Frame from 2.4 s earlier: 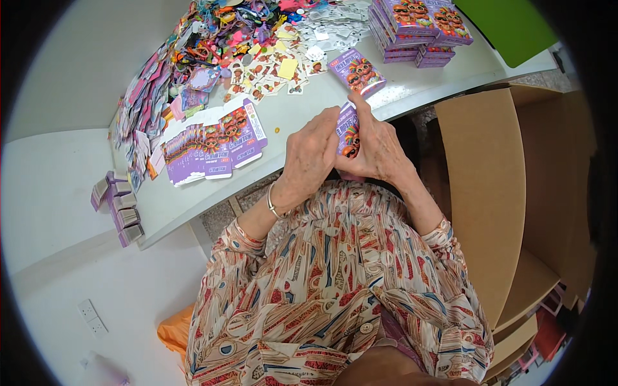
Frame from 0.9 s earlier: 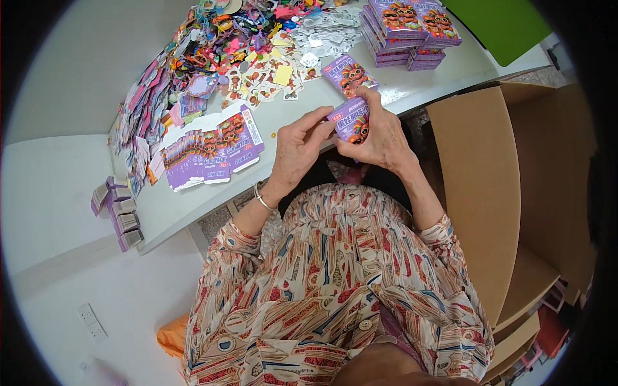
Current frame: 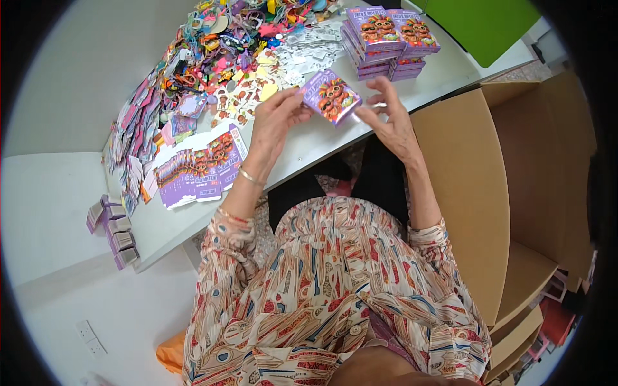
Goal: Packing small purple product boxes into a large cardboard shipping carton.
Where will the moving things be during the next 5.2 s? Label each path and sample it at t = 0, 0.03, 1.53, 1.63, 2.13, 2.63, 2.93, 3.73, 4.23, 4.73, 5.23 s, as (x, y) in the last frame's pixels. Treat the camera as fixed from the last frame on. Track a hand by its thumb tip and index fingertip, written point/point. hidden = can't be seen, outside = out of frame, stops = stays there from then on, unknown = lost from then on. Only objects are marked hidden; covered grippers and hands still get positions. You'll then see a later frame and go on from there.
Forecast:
purple product box: (331, 96) (330, 93) (371, 19) (377, 19) (374, 21) (374, 21) (362, 25) (376, 23) (366, 41) (343, 59) (350, 53)
purple product box: hidden hidden (404, 10) (411, 14) (413, 21) (401, 16) stops
stack of purple boxes: (372, 48) (372, 48) (372, 48) (372, 48) (372, 48) (372, 48) (368, 53) (369, 41) (360, 59) (342, 79) (347, 78)
left hand: (299, 98)/(305, 96) (302, 92)/(306, 89) (360, 17)/(340, 9) (366, 18)/(342, 8) (350, 13)/(325, 24) (322, 17)/(336, 48) (314, 15)/(346, 42) (379, 83)/(345, 25) (366, 103)/(336, 48) (339, 117)/(309, 73) (364, 136)/(337, 99)
right hand: (352, 116)/(366, 81) (355, 108)/(369, 78) (416, 8)/(419, 25) (422, 11)/(425, 30) (429, 16)/(437, 25) (379, 26)/(385, 13) (373, 28)/(379, 17) (393, 27)/(394, 16) (386, 46)/(388, 30) (366, 65)/(367, 45) (378, 58)/(379, 42)

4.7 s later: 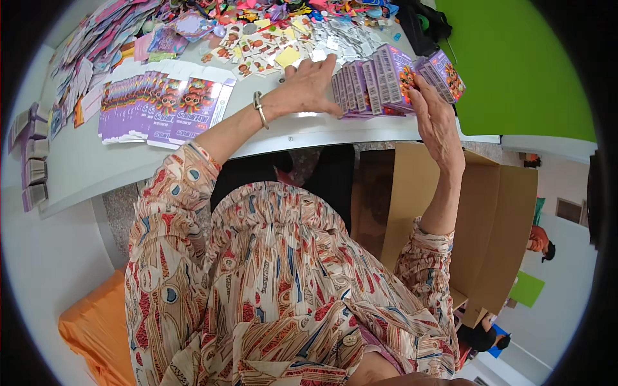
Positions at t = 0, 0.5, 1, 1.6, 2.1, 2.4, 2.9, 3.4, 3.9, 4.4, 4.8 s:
purple product box: (201, 104) (201, 104) (201, 104) (201, 104) (201, 104) (201, 104) (200, 109) (254, 108) (247, 109) (259, 98) (268, 106)
left hand: (340, 115)/(331, 61) (359, 144)/(347, 99) (356, 148)/(348, 89) (356, 147)/(362, 92) (376, 113)/(369, 86) (287, 107)/(271, 64) (220, 91)/(205, 79) (260, 87)/(248, 87) (249, 91)/(242, 90) (254, 108)/(233, 72) (263, 110)/(239, 66)
right hand: (410, 93)/(414, 77) (419, 93)/(420, 79) (423, 92)/(421, 82) (428, 96)/(425, 85) (423, 93)/(420, 80) (430, 100)/(442, 83) (255, 142)/(277, 109) (230, 136)/(277, 89) (234, 134)/(275, 93) (238, 127)/(282, 92) (253, 128)/(292, 90)

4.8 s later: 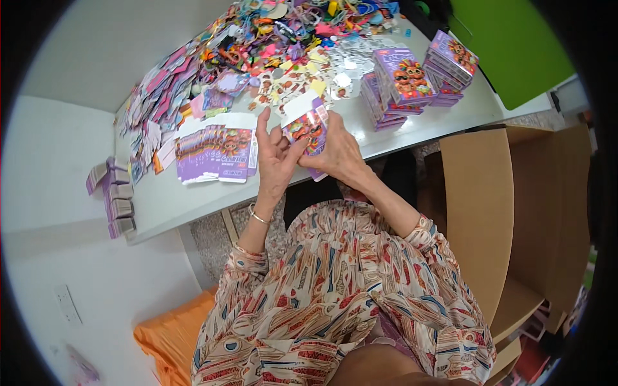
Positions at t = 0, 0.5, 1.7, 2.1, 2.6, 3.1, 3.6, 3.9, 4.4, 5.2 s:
purple product box: (308, 135) (313, 139) (331, 162) (333, 166) (334, 169) (335, 172) (339, 143) (336, 142) (329, 134) (332, 134)
left hand: (304, 140)/(274, 109) (302, 147)/(271, 115) (317, 165)/(314, 132) (310, 150)/(313, 141) (308, 155)/(311, 147) (306, 156)/(310, 145) (305, 130)/(302, 126) (290, 112)/(279, 108) (282, 98)/(282, 102) (343, 85)/(333, 74)
right hand: (302, 155)/(328, 116) (303, 156)/(326, 126) (321, 179)/(326, 150) (324, 182)/(327, 153) (327, 187)/(327, 159) (325, 176)/(328, 148) (323, 161)/(346, 122) (325, 163)/(346, 119) (328, 156)/(345, 112) (331, 156)/(351, 125)

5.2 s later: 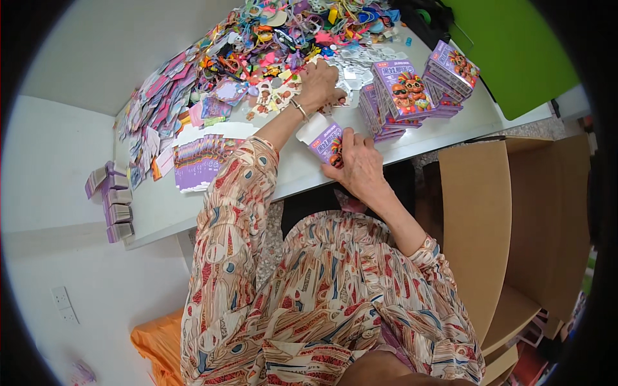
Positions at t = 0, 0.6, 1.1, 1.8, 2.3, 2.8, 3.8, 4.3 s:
small silver packet: hidden (323, 72) (320, 109) hidden hidden hidden hidden hidden
purple illustrated card packet: (230, 92) (230, 92) (230, 92) (230, 92) (230, 92) (230, 92) (238, 90) (289, 108)
left hand: (341, 95)/(332, 83) (322, 77)/(319, 82) (322, 109)/(317, 103) (320, 74)/(315, 76) (307, 75)/(304, 72) (301, 79)/(302, 78) (243, 97)/(231, 90) (293, 111)/(279, 89)

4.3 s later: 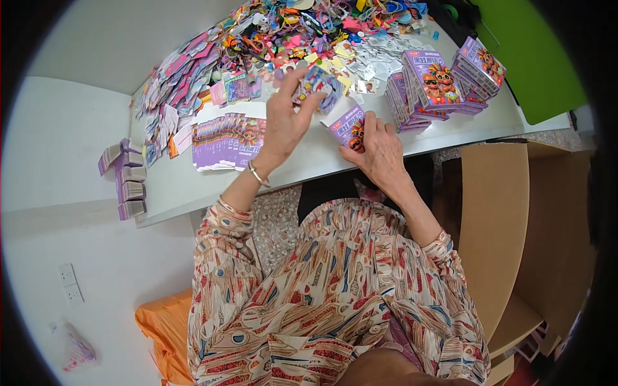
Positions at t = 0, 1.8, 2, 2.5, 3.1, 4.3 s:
hair tie with charm: hidden hidden (300, 48) (334, 100) hidden hidden
left hand: (321, 94)/(307, 71) (303, 48)/(294, 49) (305, 50)/(295, 48) (337, 101)/(330, 83) (338, 109)/(339, 100) (346, 138)/(345, 123)
right hand: (344, 149)/(368, 120) (347, 149)/(369, 123) (346, 151)/(367, 125) (347, 149)/(368, 124) (349, 150)/(371, 124) (346, 150)/(364, 105)

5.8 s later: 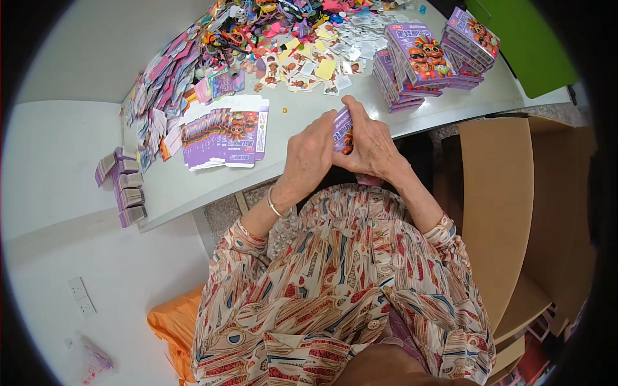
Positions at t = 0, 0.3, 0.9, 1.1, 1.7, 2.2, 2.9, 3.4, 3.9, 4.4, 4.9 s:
purple product box: (344, 131) (341, 131) (340, 133) (339, 132) (363, 118) stops
purple product box: (244, 133) (244, 133) (244, 133) (244, 133) (249, 132) (280, 121) (303, 114) (313, 125) (317, 140) (321, 140) (322, 144)
left hand: (329, 135)/(333, 114) (331, 127)/(333, 114) (321, 130)/(327, 127) (328, 136)/(328, 130) (263, 136)/(257, 106) (287, 93)/(278, 97) (291, 96)/(280, 80) (296, 120)/(291, 97) (306, 156)/(303, 99) (313, 151)/(302, 104) (295, 125)/(301, 116)
right hand: (334, 148)/(347, 98) (336, 145)/(345, 100) (341, 148)/(347, 100) (339, 147)/(346, 99) (325, 136)/(331, 100) (282, 149)/(311, 94) (299, 136)/(320, 89) (304, 142)/(308, 113) (314, 159)/(309, 127) (316, 159)/(312, 124) (316, 162)/(312, 129)

